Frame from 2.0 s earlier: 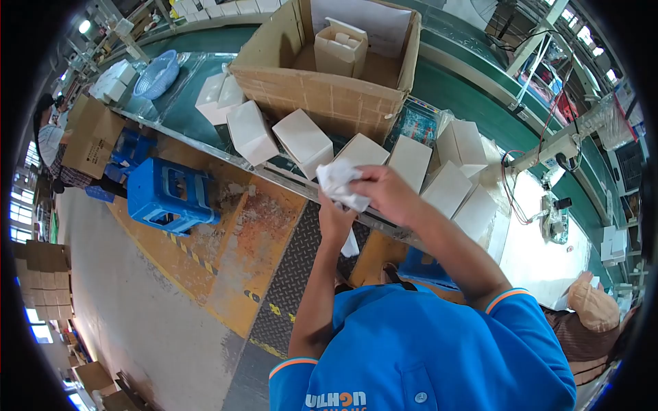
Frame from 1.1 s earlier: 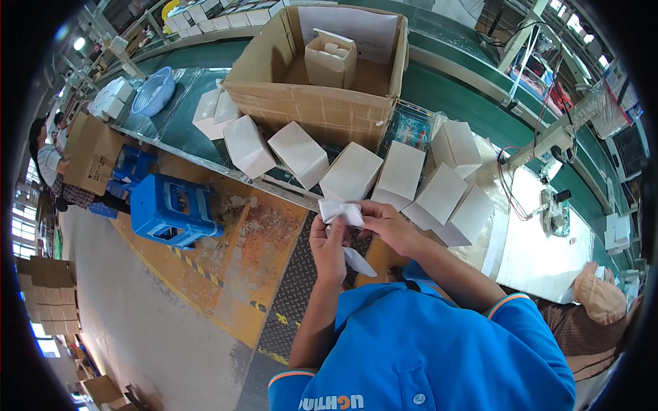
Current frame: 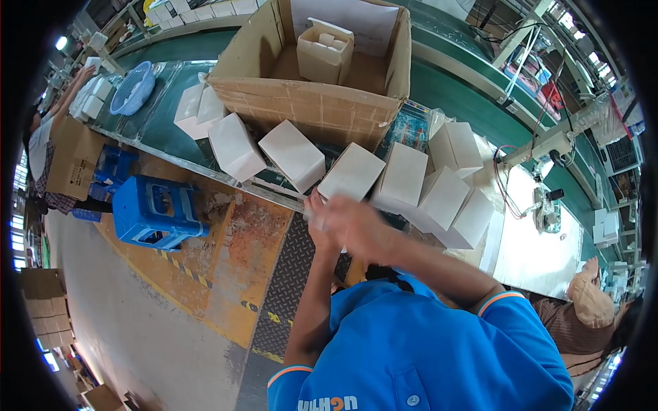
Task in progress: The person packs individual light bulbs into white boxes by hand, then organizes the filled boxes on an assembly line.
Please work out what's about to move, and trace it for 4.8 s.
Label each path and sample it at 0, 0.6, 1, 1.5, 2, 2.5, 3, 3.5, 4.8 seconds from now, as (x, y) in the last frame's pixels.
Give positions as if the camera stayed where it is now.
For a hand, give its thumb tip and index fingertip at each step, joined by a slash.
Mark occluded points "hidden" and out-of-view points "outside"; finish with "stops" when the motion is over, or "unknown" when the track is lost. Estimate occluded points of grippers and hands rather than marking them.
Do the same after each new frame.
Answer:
folded white wiping cloth: (319, 216) (337, 135) (303, 170) (263, 122) (249, 163) (257, 125) (270, 144) (272, 174) (192, 141)
crumpled white cloth: hidden hidden hidden hidden (312, 219) (312, 221) (312, 223) (308, 234) hidden
small white box: (352, 173) (346, 181) (356, 173) (347, 186) stops
left hand: (356, 211)/(317, 187) (358, 210)/(316, 189) (345, 219)/(314, 193) (304, 185)/(265, 158) (303, 184)/(276, 166) (303, 183)/(277, 167) (305, 185)/(277, 169) (297, 193)/(277, 179) (250, 171)/(223, 157)
right hand: (335, 218)/(327, 214) (342, 157)/(338, 157) (309, 183)/(302, 180) (280, 125)/(272, 124) (267, 171)/(263, 172) (274, 138)/(268, 138) (294, 156)/(282, 154) (290, 178)/(279, 169) (210, 145)/(200, 144)

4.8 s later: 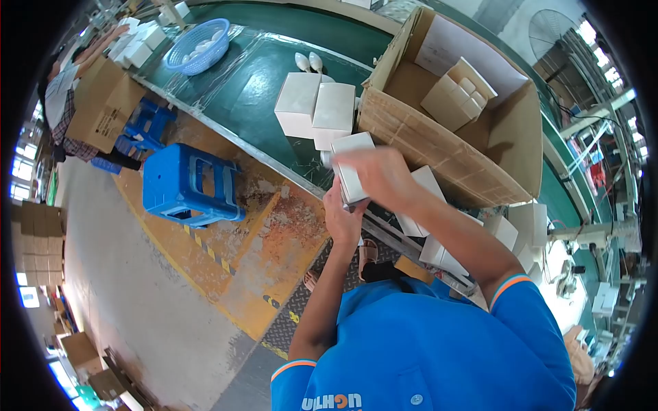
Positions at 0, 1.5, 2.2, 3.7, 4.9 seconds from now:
folded white wiping cloth: (327, 159) (325, 226) (328, 211) (354, 156) (303, 67)
crumpled white cloth: hidden (317, 282) (337, 264) hidden hidden
left hand: (364, 201)/(337, 176) (306, 222)/(321, 222) (316, 209)/(326, 214) (359, 202)/(339, 170) (287, 123)/(271, 85)
right hand: (353, 174)/(339, 168) (338, 230)/(335, 211) (351, 232)/(350, 216) (365, 175)/(358, 168) (314, 72)/(305, 67)

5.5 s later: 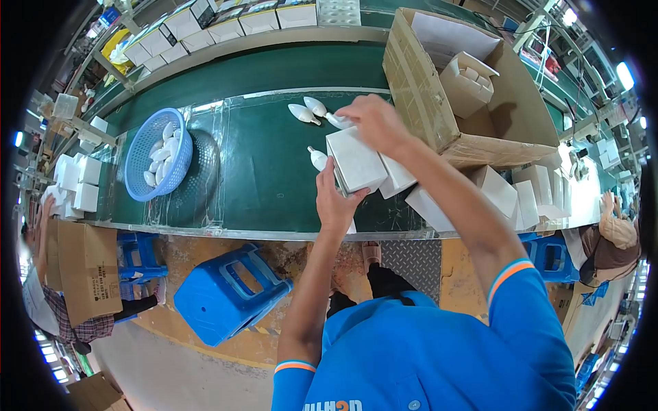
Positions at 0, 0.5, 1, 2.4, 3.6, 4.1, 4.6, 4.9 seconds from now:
folded white wiping cloth: (338, 120) (333, 121) (384, 120) hidden (557, 289) (582, 255) (586, 178) (574, 159)
crumpled white cloth: (352, 227) (350, 230) (360, 246) (382, 245) (493, 303) (548, 276) (578, 229) (567, 213)
left hand: (364, 190)/(326, 157) (362, 192)/(332, 160) (370, 206)/(348, 192) (395, 194)/(386, 198) (515, 282)/(507, 285) (560, 258)/(558, 257) (585, 215)/(582, 211) (574, 176)/(567, 162)
right hand: (353, 129)/(344, 128) (354, 134)/(344, 133) (400, 131)/(392, 132) (401, 155)/(403, 155) (555, 294)/(557, 288) (583, 260)/(582, 255) (590, 183)/(587, 178) (568, 143)/(564, 139)

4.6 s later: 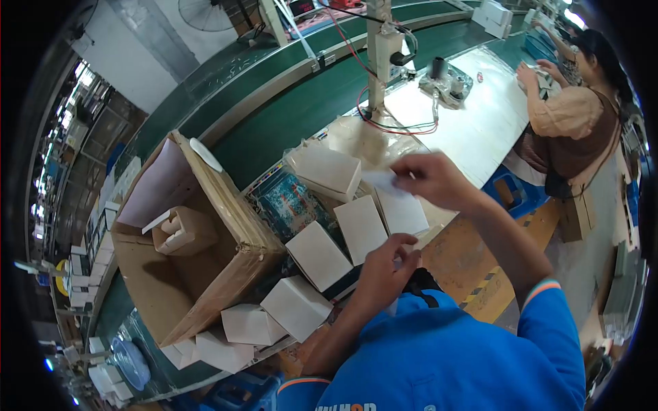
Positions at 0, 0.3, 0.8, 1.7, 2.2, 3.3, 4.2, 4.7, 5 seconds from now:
folded white wiping cloth: (382, 181) (345, 164) (301, 147) (356, 179) (354, 181) (335, 265) (437, 244) (466, 237) (441, 204)
crumpled white cloth: (393, 305) (373, 276) (348, 240) (354, 241) (353, 239) hidden (244, 388) (274, 369) (298, 352)
small white box: (327, 170) (329, 172) (327, 176) (323, 169) (324, 167) (288, 286) (200, 370) stops
left hand: (417, 255)/(412, 243) (352, 204)/(322, 196) (354, 189)/(311, 182) (351, 190)/(314, 188) (352, 189)/(323, 191) (356, 335)/(241, 350) (207, 382)/(207, 378) (305, 376)/(311, 372) (332, 270)/(289, 255)
right hand: (399, 182)/(389, 173) (330, 140)/(319, 142) (319, 139)/(308, 145) (357, 167)/(351, 172) (362, 164)/(357, 169) (345, 270)/(306, 270) (215, 390)/(214, 387) (466, 244)/(458, 227) (441, 198)/(437, 194)

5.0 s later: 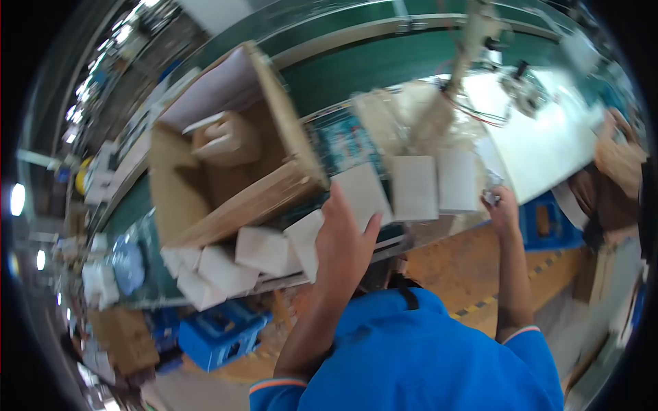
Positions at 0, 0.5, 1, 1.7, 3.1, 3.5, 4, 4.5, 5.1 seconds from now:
folded white wiping cloth: (491, 196) hidden hidden hidden (165, 309) (105, 237) (139, 224) (173, 173) hidden
crumpled white cloth: (302, 294) (375, 264) (269, 353) (183, 405) (126, 297) (120, 293) (126, 304) (125, 305) (129, 316)
row of three white boxes: (414, 187) (426, 189) (486, 177) (173, 367) (159, 281) stops
left hand: (376, 214)/(337, 184) (378, 194)/(361, 200) (425, 254)/(355, 192) (162, 383)/(168, 376) (118, 274)/(130, 271) (107, 270)/(114, 268) (109, 280)/(114, 284) (113, 277)/(113, 279) (120, 297)/(119, 298)
right hand: (494, 190)/(490, 184) (473, 171)/(464, 167) (518, 190)/(507, 187) (187, 343)/(184, 334) (166, 314)/(166, 302) (110, 246)/(104, 230) (143, 241)/(142, 220) (175, 193)/(180, 168) (221, 161)/(217, 135)

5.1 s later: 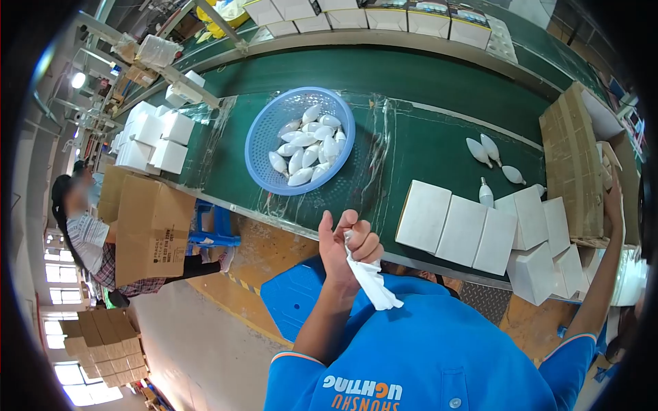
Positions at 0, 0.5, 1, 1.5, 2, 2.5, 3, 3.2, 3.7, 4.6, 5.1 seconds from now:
crumpled white cloth: (372, 282) (428, 252) (447, 288) (357, 251) (341, 211) (344, 209) (343, 214) (340, 213) (339, 209) (343, 193) (347, 205)
left hand: (326, 211)/(350, 222) (403, 221)/(430, 231) (394, 221)/(404, 185) (351, 238)/(359, 222) (249, 229)/(251, 228) (263, 271)/(264, 272) (298, 242)/(298, 245) (286, 240)/(287, 243) (288, 237)/(291, 236) (270, 176)/(294, 189) (267, 184)/(284, 186)
right hand: (601, 187)/(605, 168) (414, 282)/(425, 219) (445, 293)/(444, 283) (359, 266)/(370, 252) (344, 225)/(351, 210) (344, 227)/(352, 207) (341, 228)/(338, 202) (340, 227)/(339, 202) (343, 228)/(346, 212) (348, 212)/(346, 194) (352, 206)/(357, 192)

